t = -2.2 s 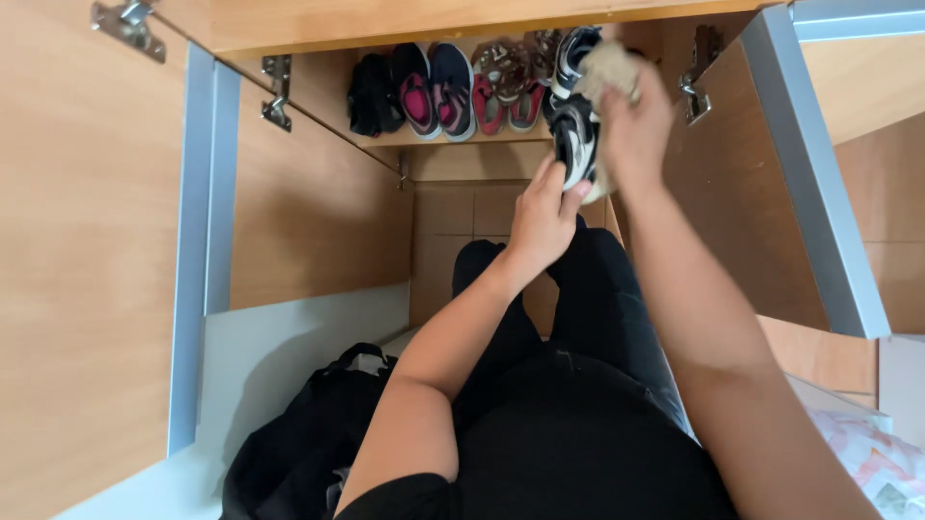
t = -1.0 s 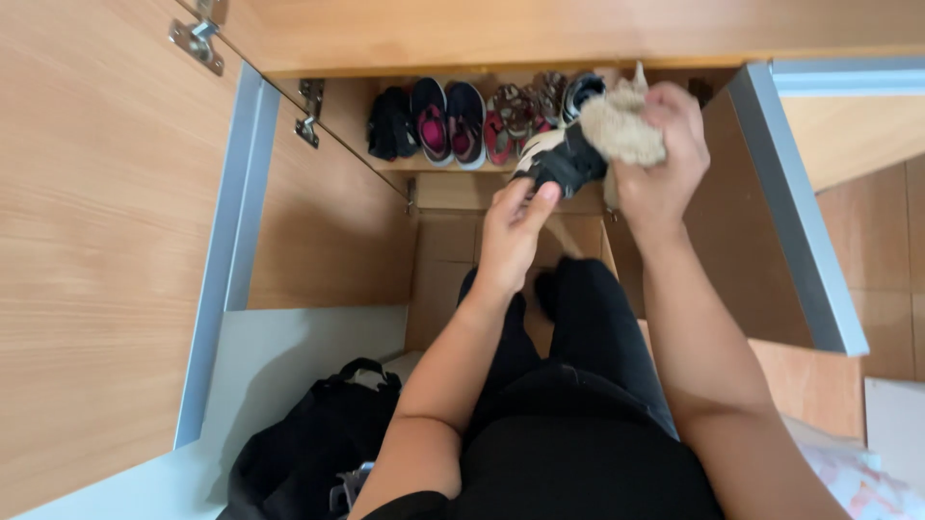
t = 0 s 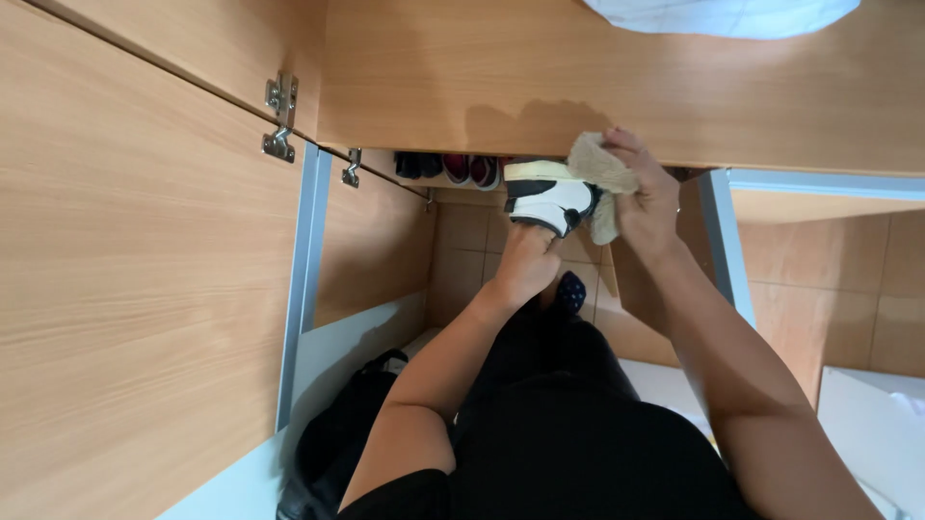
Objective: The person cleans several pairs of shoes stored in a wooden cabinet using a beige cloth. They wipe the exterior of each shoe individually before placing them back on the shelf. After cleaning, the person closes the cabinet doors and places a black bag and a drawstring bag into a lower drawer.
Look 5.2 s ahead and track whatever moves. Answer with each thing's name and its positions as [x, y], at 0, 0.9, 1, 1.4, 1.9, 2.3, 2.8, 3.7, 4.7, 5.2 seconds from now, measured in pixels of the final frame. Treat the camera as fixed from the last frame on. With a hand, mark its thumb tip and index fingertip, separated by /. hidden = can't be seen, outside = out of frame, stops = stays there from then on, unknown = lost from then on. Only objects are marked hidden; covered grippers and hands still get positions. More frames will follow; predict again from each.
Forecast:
beige cloth: [601, 173] [548, 196] [540, 190] [510, 233] [632, 240] [649, 203] [650, 284] [637, 213] [639, 151] [686, 130]
black and white sneaker: [549, 196] [489, 235] [496, 248] [534, 299] [572, 238] [653, 188] [659, 215] [628, 190] hidden hidden
black and white sneaker: [597, 153] [597, 153] [597, 153] [597, 153] [597, 153] [597, 153] [597, 153] [595, 183] [611, 206] [638, 189]
left hand: [554, 243]/[571, 225] [478, 273]/[488, 271] [479, 274]/[489, 272] [522, 286]/[529, 280] [576, 236]/[575, 232] [606, 204]/[635, 209] [612, 210]/[642, 225] [608, 174]/[600, 165] [604, 238]/[604, 230] [624, 227]/[625, 208]
right hand: [597, 182]/[592, 162] [540, 137]/[554, 125] [532, 154]/[550, 130] [508, 214]/[531, 227] [644, 236]/[655, 236] [641, 225]/[653, 210] [632, 244]/[645, 244] [648, 194]/[661, 183] [617, 163]/[644, 163] [671, 137]/[701, 141]

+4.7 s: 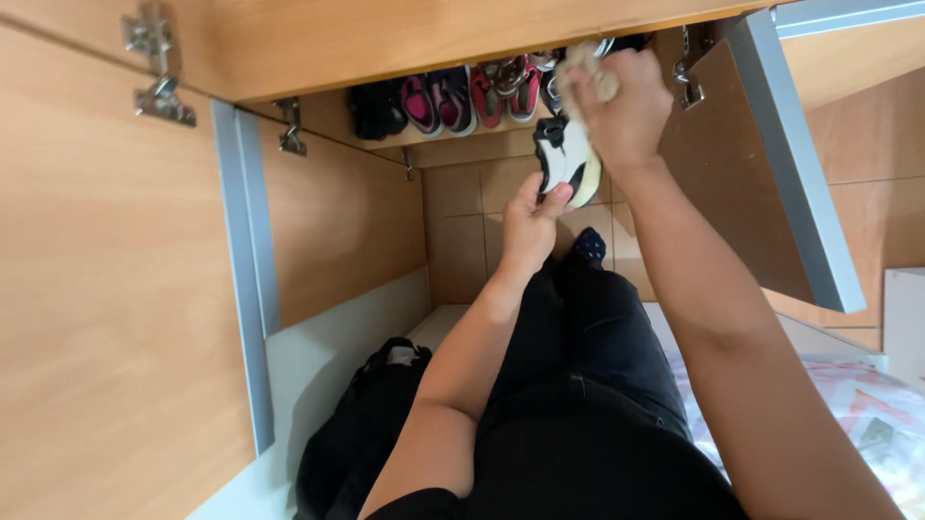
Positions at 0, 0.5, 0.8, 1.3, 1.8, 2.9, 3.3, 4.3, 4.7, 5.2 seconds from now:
beige cloth: [584, 78] [622, 42] [532, 135] [614, 1] outside outside outside [604, 22] outside outside
black and white sneaker: [568, 147] [586, 114] [581, 50] [569, 68] [601, 65] [568, 59] [571, 81] [551, 100] [575, 53] [584, 56]
left hand: [564, 185]/[564, 176] [574, 170]/[574, 149] [540, 155]/[537, 103] [560, 141]/[544, 134] [586, 159]/[572, 145] [533, 128]/[526, 93] [544, 80]/[559, 67] [588, 96]/[583, 94] [603, 76]/[573, 110] [599, 102]/[595, 82]
right hand: [561, 97]/[592, 92] [606, 54]/[642, 52] [537, 149]/[566, 126] [599, 41]/[648, 11] outside outside [642, 56]/outside [614, 18]/outside outside [696, 35]/outside

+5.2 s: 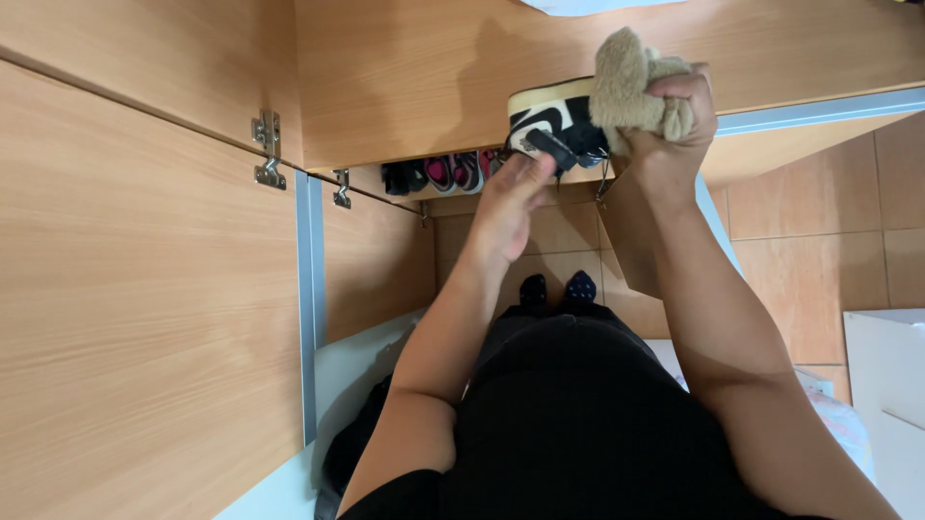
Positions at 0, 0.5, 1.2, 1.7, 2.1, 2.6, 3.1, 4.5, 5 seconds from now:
beige cloth: [633, 91] [674, 81] [562, 91] [629, 96] [611, 97] [620, 96] [649, 100] [602, 120] [585, 128]
black and white sneaker: [558, 124] [535, 123] [480, 127] [517, 120] [516, 124] [521, 126] [561, 132] [569, 82] [534, 86]
left hand: [555, 164]/[553, 149] [527, 140]/[521, 123] [530, 143]/[525, 115] [499, 142]/[500, 127] [518, 140]/[516, 121] [524, 151]/[525, 135] [572, 150]/[571, 138] [560, 167]/[566, 139] [512, 148]/[537, 116]
right hand: [622, 117]/[650, 96] [701, 88]/[678, 53] [489, 160]/[494, 112] [655, 95]/[635, 96] [584, 86]/[610, 97] [605, 100]/[622, 122] [660, 79]/[669, 85] [547, 128]/[563, 114] [567, 159]/[569, 137]

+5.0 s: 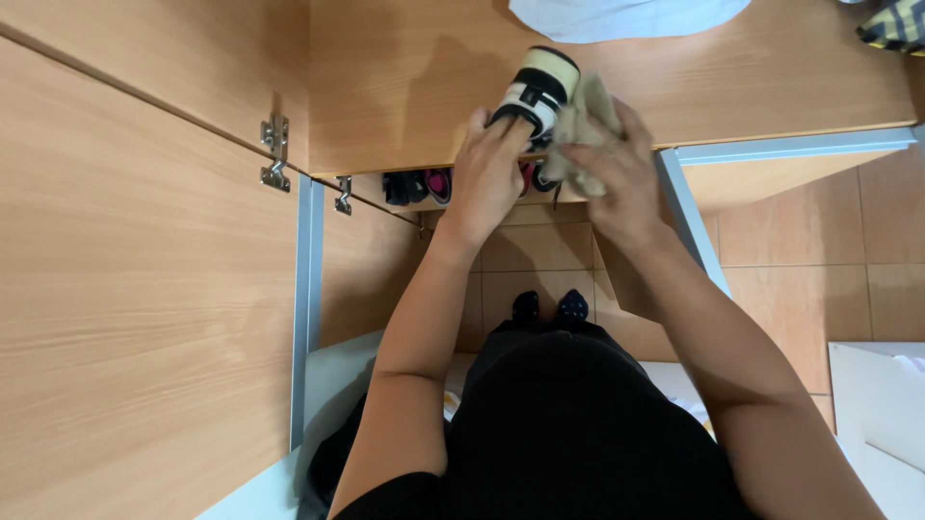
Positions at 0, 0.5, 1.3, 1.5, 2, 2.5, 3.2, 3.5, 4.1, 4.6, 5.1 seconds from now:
beige cloth: [584, 137] [574, 100] [684, 118] [598, 149] [614, 159] [684, 95] [649, 96] [519, 148] [566, 223] [587, 226] [549, 184]
black and white sneaker: [535, 95] [540, 119] [547, 149] [539, 158] [562, 168] [588, 147] [534, 109] [518, 85] [515, 194] [546, 183] [523, 186]
left hand: [512, 155]/[537, 125] [562, 161]/[576, 141] [549, 168]/[532, 153] [544, 160]/[544, 161] [546, 202]/[543, 186] [553, 191]/[559, 180] [514, 136]/[516, 123] [437, 135]/[508, 103] [544, 230]/[528, 213] [556, 223]/[550, 203] [531, 212]/[529, 198]
right hand: [565, 167]/[568, 145] [531, 123]/[559, 103] [680, 106]/[687, 109] [590, 200]/[603, 135] [605, 185]/[602, 131] [617, 142]/[648, 92] [640, 118]/[661, 68] [525, 190]/[528, 141] [557, 214]/[558, 206] [578, 228]/[587, 212] [558, 192]/[561, 173]

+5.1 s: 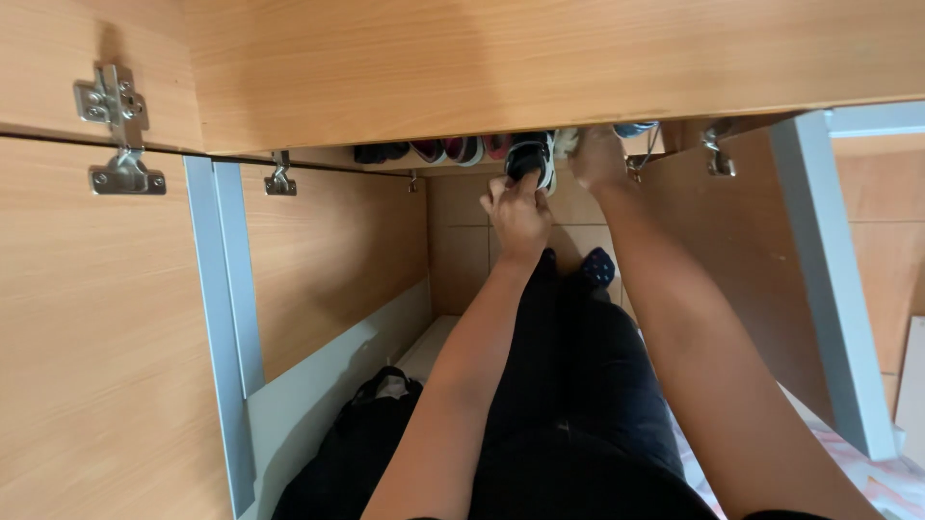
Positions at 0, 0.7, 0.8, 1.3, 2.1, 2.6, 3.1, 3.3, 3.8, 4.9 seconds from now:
beige cloth: [568, 142] [633, 139] [632, 140] [596, 207] [591, 275] [649, 274] [592, 115] [579, 100] [562, 107] [556, 64]
black and white sneaker: [530, 159] [607, 176] [615, 178] [676, 191] stops
left hand: [539, 192]/[538, 172] [610, 137]/[612, 121] [611, 141]/[613, 118] [595, 228]/[592, 193] [543, 318]/[527, 237] [551, 318]/[526, 205] [504, 139]/[468, 97] [490, 146]/[427, 93] [480, 216]/[463, 156] [428, 83]/[402, 87]
right hand: [579, 155]/[586, 125] [623, 150]/[659, 106] [622, 154]/[663, 108] [597, 204]/[616, 196] [636, 280]/[658, 270] [849, 205]/[915, 190] unknown

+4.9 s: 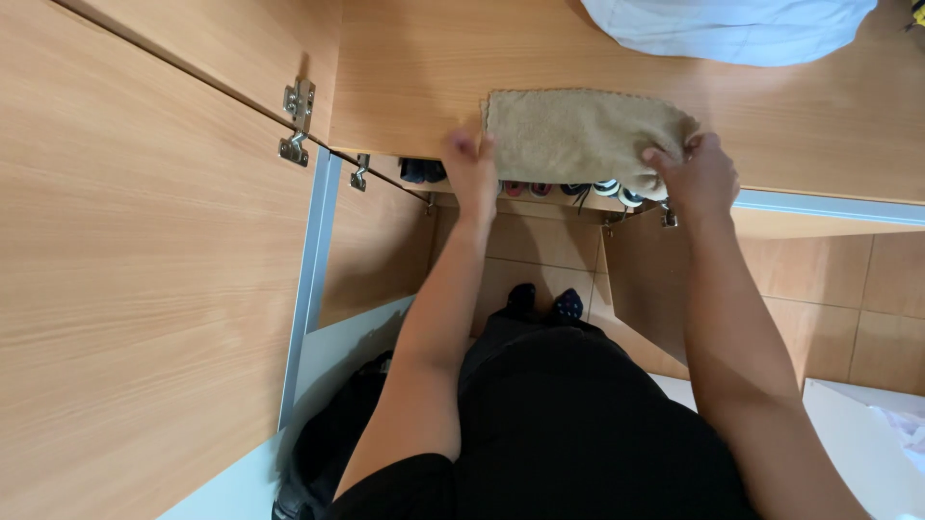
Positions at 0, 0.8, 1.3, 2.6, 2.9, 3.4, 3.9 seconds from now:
beige cloth: [585, 139] [612, 69] [537, 132] [485, 132] [514, 129] [542, 123] [527, 105]
wooden cabinet door with gray-blue trim: [659, 289] [659, 289] [659, 289] [705, 279] [695, 291] [666, 254] [649, 250]
left hand: [497, 135]/[475, 134] [472, 78]/[484, 79] [488, 135]/[484, 137] [536, 135]/[523, 116] [551, 137]/[548, 113] [558, 154]/[564, 136] [533, 116]/[544, 101]
right hand: [646, 154]/[689, 145] [731, 62]/[745, 47] [541, 133]/[554, 96] [743, 271]/[774, 273] [719, 277]/[753, 279] [647, 227]/[677, 239] [642, 227]/[659, 239]

